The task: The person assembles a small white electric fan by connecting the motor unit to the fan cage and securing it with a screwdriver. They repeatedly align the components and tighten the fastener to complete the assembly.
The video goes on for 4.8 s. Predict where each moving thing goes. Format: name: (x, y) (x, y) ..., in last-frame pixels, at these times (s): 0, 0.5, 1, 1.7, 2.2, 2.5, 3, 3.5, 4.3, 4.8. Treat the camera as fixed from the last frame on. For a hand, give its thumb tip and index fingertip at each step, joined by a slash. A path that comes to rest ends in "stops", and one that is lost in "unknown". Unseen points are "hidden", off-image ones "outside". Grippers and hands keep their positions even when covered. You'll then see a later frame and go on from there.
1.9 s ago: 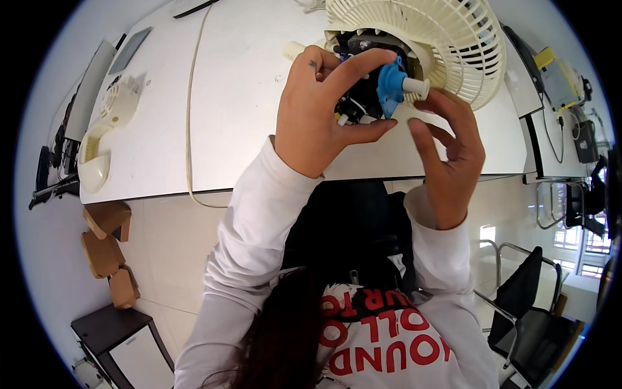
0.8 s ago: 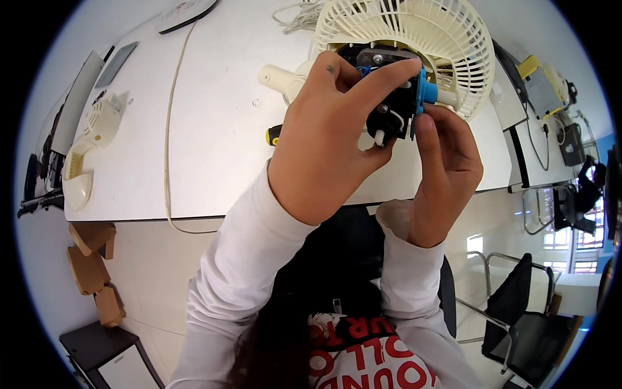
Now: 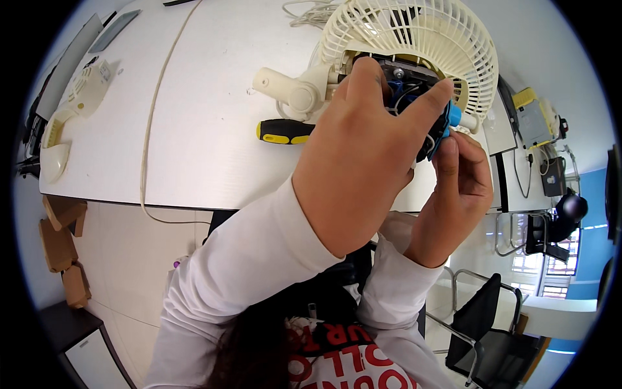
white fan head with cage and motor: (410, 62) (406, 62) (407, 65) (403, 97) (401, 95) (397, 93) (389, 89) (388, 89) (384, 86) (380, 113)
left hand: (392, 150)/(448, 88) (392, 151)/(442, 88) (394, 169)/(398, 84) (385, 193)/(399, 130) (387, 195)/(400, 131) (383, 188)/(398, 126) (368, 174)/(384, 112) (366, 173)/(382, 114) (368, 174)/(371, 112) (355, 187)/(359, 139)
right hand: (436, 142)/(446, 134) (434, 140)/(445, 131) (422, 145)/(462, 124) (390, 182)/(422, 146) (387, 189)/(414, 146) (396, 183)/(413, 140) (458, 176)/(441, 155) (396, 178)/(426, 169) (390, 176)/(404, 170) (387, 175)/(392, 172)

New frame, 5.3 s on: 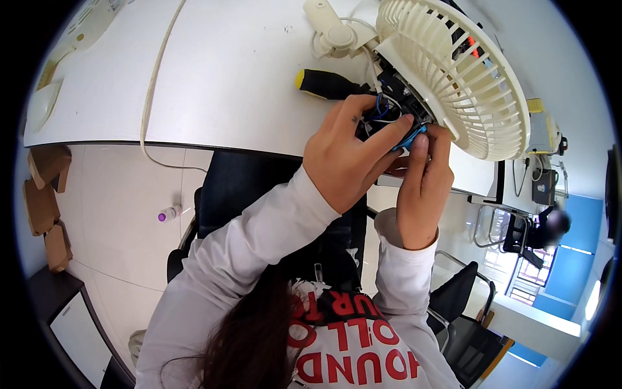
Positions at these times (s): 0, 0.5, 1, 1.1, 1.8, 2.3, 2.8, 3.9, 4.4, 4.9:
white fan head with cage and motor: (428, 86) (427, 90) (426, 92) (429, 88) (429, 90) (445, 65) outside outside outside outside
left hand: (384, 148)/(404, 116) (387, 150)/(403, 117) (382, 150)/(396, 114) (387, 149)/(405, 108) (392, 153)/(401, 111) (404, 102)/(389, 60) outside outside outside outside
right hand: (417, 136)/(413, 130) (419, 140)/(412, 133) (404, 142)/(414, 134) (406, 140)/(416, 130) (402, 157)/(418, 131) (397, 143)/(460, 109) (401, 47)/(445, 8) outside outside outside

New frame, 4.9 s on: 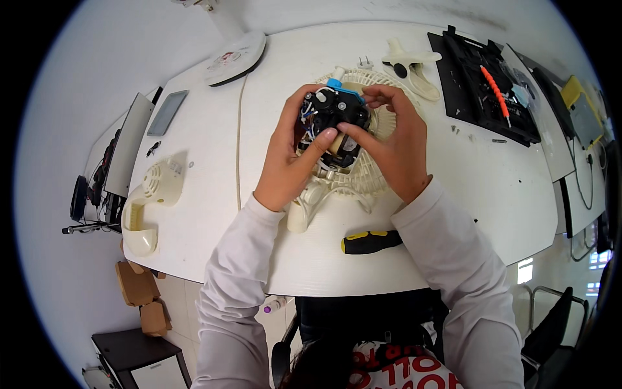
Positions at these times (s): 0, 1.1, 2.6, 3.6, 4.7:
white fan head with cage and motor: (345, 131) (340, 135) (339, 128) (357, 134) (298, 94)
left hand: (337, 131)/(322, 89) (338, 129)/(318, 83) (330, 125)/(316, 86) (336, 115)/(338, 88) (343, 142)/(344, 120)
right hand: (345, 126)/(361, 94) (345, 125)/(362, 102) (348, 122)/(360, 102) (392, 117)/(400, 95) (402, 146)/(412, 99)

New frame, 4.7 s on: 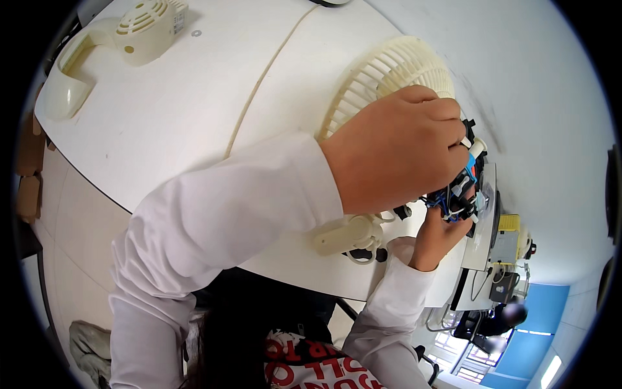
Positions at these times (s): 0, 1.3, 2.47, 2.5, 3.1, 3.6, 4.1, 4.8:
white fan head with cage and motor: (398, 83) (379, 68) (369, 61) (370, 60) (383, 43) (370, 51) (407, 73) (408, 92)
left hand: (429, 168)/(448, 158) (421, 155)/(440, 148) (434, 154)/(427, 141) (433, 156)/(424, 142) (436, 156)/(418, 144) (430, 151)/(440, 135) (407, 153)/(445, 143) (390, 145)/(436, 136)
right hand: (427, 189)/(456, 166) (433, 183)/(449, 163) (428, 187)/(450, 178) (429, 187)/(451, 178) (438, 185)/(455, 180) (425, 186)/(450, 177) (419, 178)/(436, 154) (415, 174)/(439, 148)

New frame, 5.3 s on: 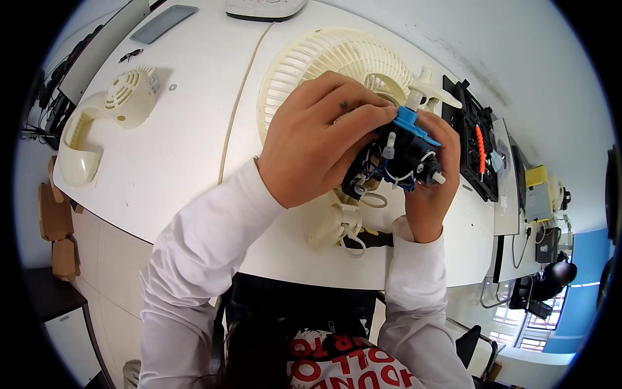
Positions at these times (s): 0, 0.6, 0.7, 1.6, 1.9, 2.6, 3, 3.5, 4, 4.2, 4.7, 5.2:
white fan head with cage and motor: (362, 86) (361, 83) (362, 83) (373, 86) (374, 80) (380, 80) (403, 72) (422, 79) (421, 90) (423, 90) (421, 87) (408, 98)
left hand: (349, 129)/(394, 112) (338, 130)/(386, 109) (339, 130)/(387, 109) (353, 140)/(404, 129) (366, 148)/(410, 137) (412, 158)/(437, 143) (400, 147)/(426, 143) (408, 161)/(435, 154) (422, 167)/(425, 155) (420, 168)/(425, 157) (414, 163)/(440, 152) (396, 169)/(432, 163)
right hand: (394, 157)/(419, 111) (400, 160)/(413, 115) (399, 160)/(414, 117) (404, 174)/(423, 143) (394, 167)/(435, 155) (400, 178)/(435, 167) (393, 178)/(430, 166) (397, 188)/(428, 169) (398, 191)/(425, 172) (396, 190)/(424, 172) (398, 190)/(425, 171) (402, 184)/(427, 182)

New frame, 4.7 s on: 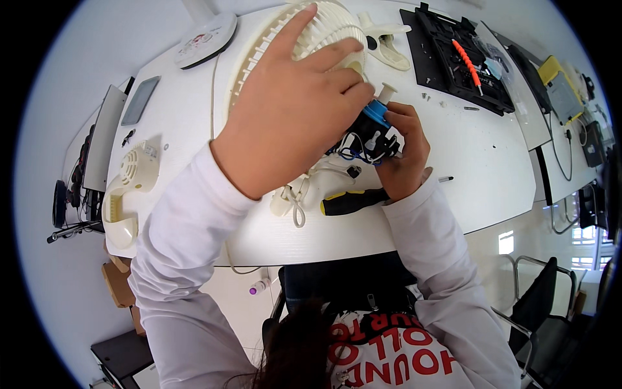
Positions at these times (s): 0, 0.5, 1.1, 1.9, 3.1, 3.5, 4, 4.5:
white fan head with cage and motor: (321, 41) (313, 58) (307, 63) (304, 61) (326, 149) (326, 157) (330, 151) (343, 152)
left hand: (343, 113)/(364, 88) (334, 128)/(363, 102) (329, 129)/(357, 103) (327, 127)/(354, 103) (335, 220)/(334, 188) (331, 232)/(330, 201) (314, 202)/(270, 184) (329, 197)/(294, 170)
right hand: (377, 143)/(382, 113) (373, 136)/(385, 123) (370, 141)/(382, 122) (376, 140)/(383, 123) (358, 207)/(377, 179) (373, 225)/(389, 186) (391, 171)/(405, 180) (400, 202)/(404, 181)

